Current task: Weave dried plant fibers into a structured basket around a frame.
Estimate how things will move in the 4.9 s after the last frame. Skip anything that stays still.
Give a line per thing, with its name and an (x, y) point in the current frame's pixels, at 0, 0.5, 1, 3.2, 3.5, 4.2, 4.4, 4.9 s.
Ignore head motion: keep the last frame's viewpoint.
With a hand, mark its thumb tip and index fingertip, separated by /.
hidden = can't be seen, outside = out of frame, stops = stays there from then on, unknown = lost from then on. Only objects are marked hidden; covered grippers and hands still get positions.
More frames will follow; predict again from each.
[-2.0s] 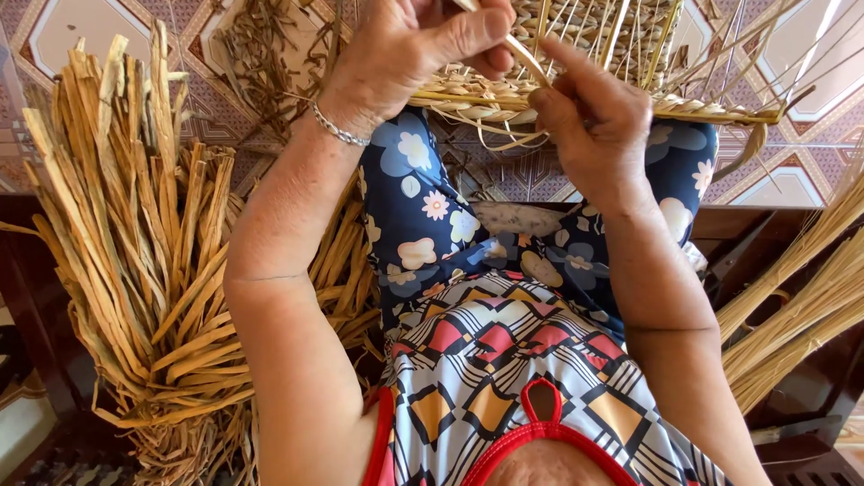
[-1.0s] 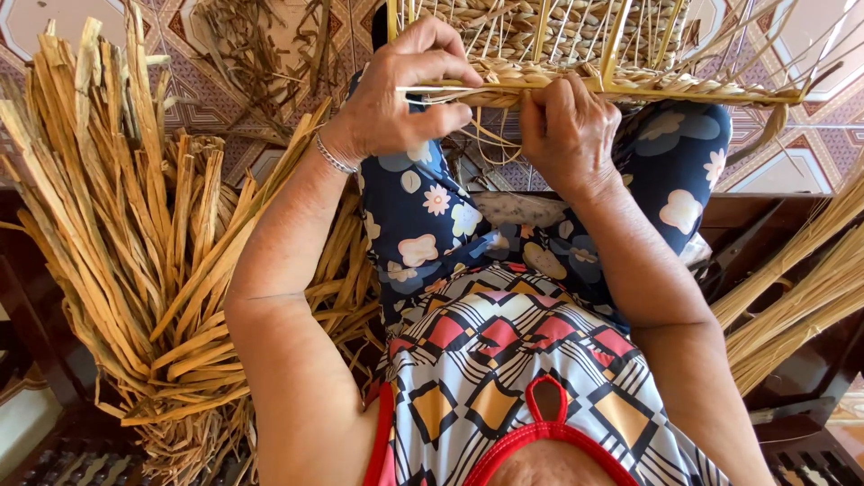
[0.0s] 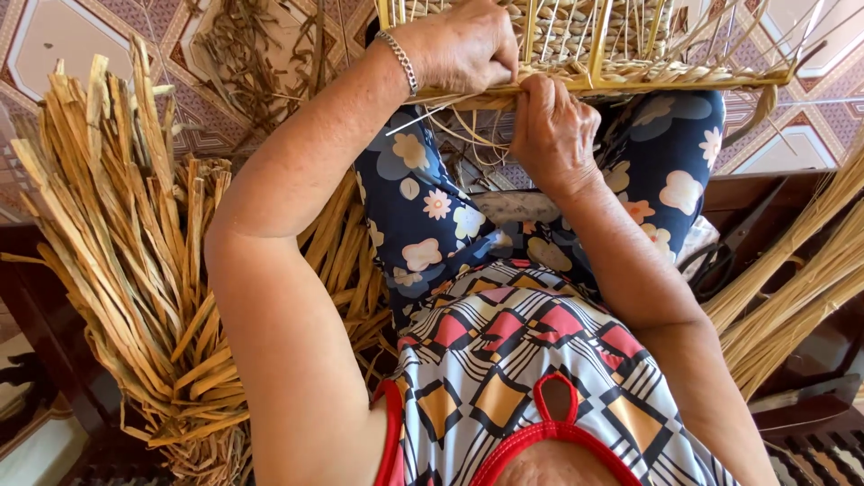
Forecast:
woven basket with yellow frame: (574, 34) (575, 33) (572, 42) (566, 26) (548, 21) (555, 16) stops
right hand: (525, 92)/(529, 92) (529, 98)/(527, 81) (531, 92)/(528, 83) (553, 82)/(562, 69) (518, 96)/(548, 48) (482, 78)/outside (488, 72)/outside (471, 94)/(537, 7)

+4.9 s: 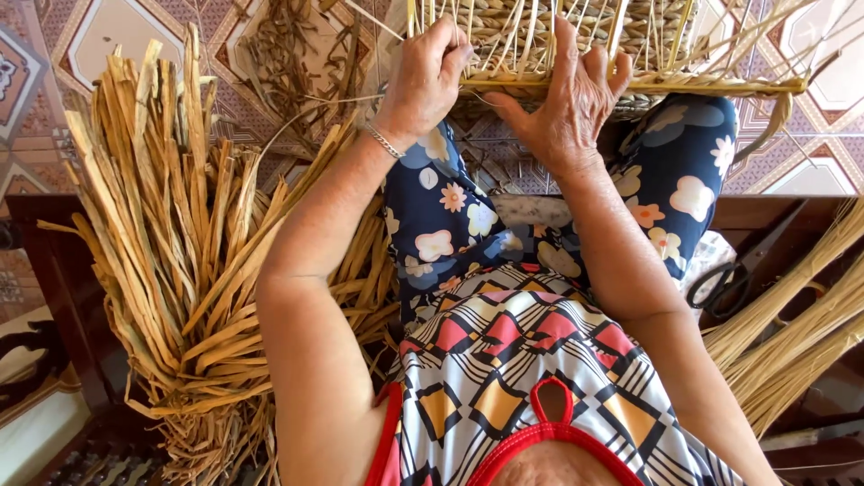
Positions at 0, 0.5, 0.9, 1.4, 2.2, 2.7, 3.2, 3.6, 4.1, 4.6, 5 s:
woven basket with yellow frame: (587, 34) (585, 35) (584, 26) (575, 28) (553, 31) (532, 37) (557, 34) (566, 18) (566, 8) outside outside
left hand: (472, 40)/(464, 49) (441, 25)/(441, 15) (472, 77)/(474, 52) (478, 82)/(484, 70) (402, 52)/(405, 44) (410, 80)/(381, 30) (408, 69)/(393, 43) (401, 52)/(381, 21) (631, 68)/(646, 42) (640, 51)/(640, 59) (630, 56)/(632, 61)
right hand: (495, 102)/(566, 22) (508, 93)/(555, 35) (533, 89)/(544, 62) (537, 74)/(550, 70) (630, 35)/outside (540, 70)/(540, 57) (613, 82)/(632, 58) (788, 39)/(813, 23) (774, 65)/(785, 58) (740, 70)/(753, 52) (690, 54)/(707, 42)

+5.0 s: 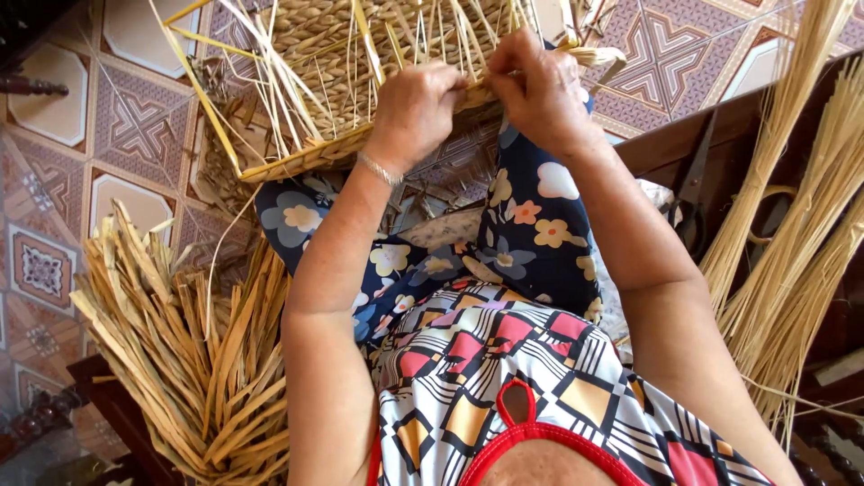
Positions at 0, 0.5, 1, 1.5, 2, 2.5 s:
woven basket with yellow frame: (378, 68) (375, 64) (386, 76) (404, 112) (398, 113) (395, 114)
left hand: (462, 89)/(467, 92) (420, 160)/(418, 138) (419, 164)/(388, 105) (430, 203)/(414, 157) (434, 186)/(408, 139) (390, 236)/(378, 233)
right hand: (498, 73)/(503, 60) (595, 45)/(598, 44) (452, 161)/(435, 101) (468, 200)/(445, 152) (466, 184)/(452, 127) (494, 145)/(489, 98)

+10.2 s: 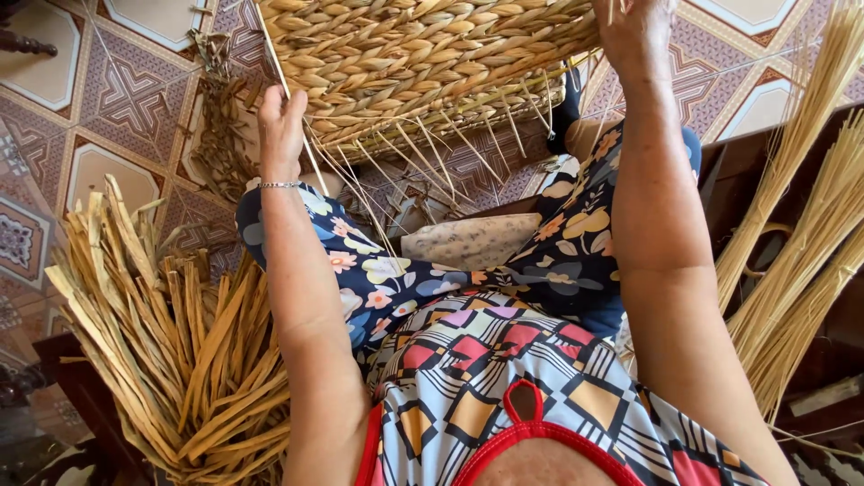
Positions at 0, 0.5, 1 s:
woven basket with yellow frame: (432, 54) (445, 57) (415, 15)
left hand: (302, 90)/(302, 95) (257, 31)/(270, 69) (242, 29)/(240, 56)

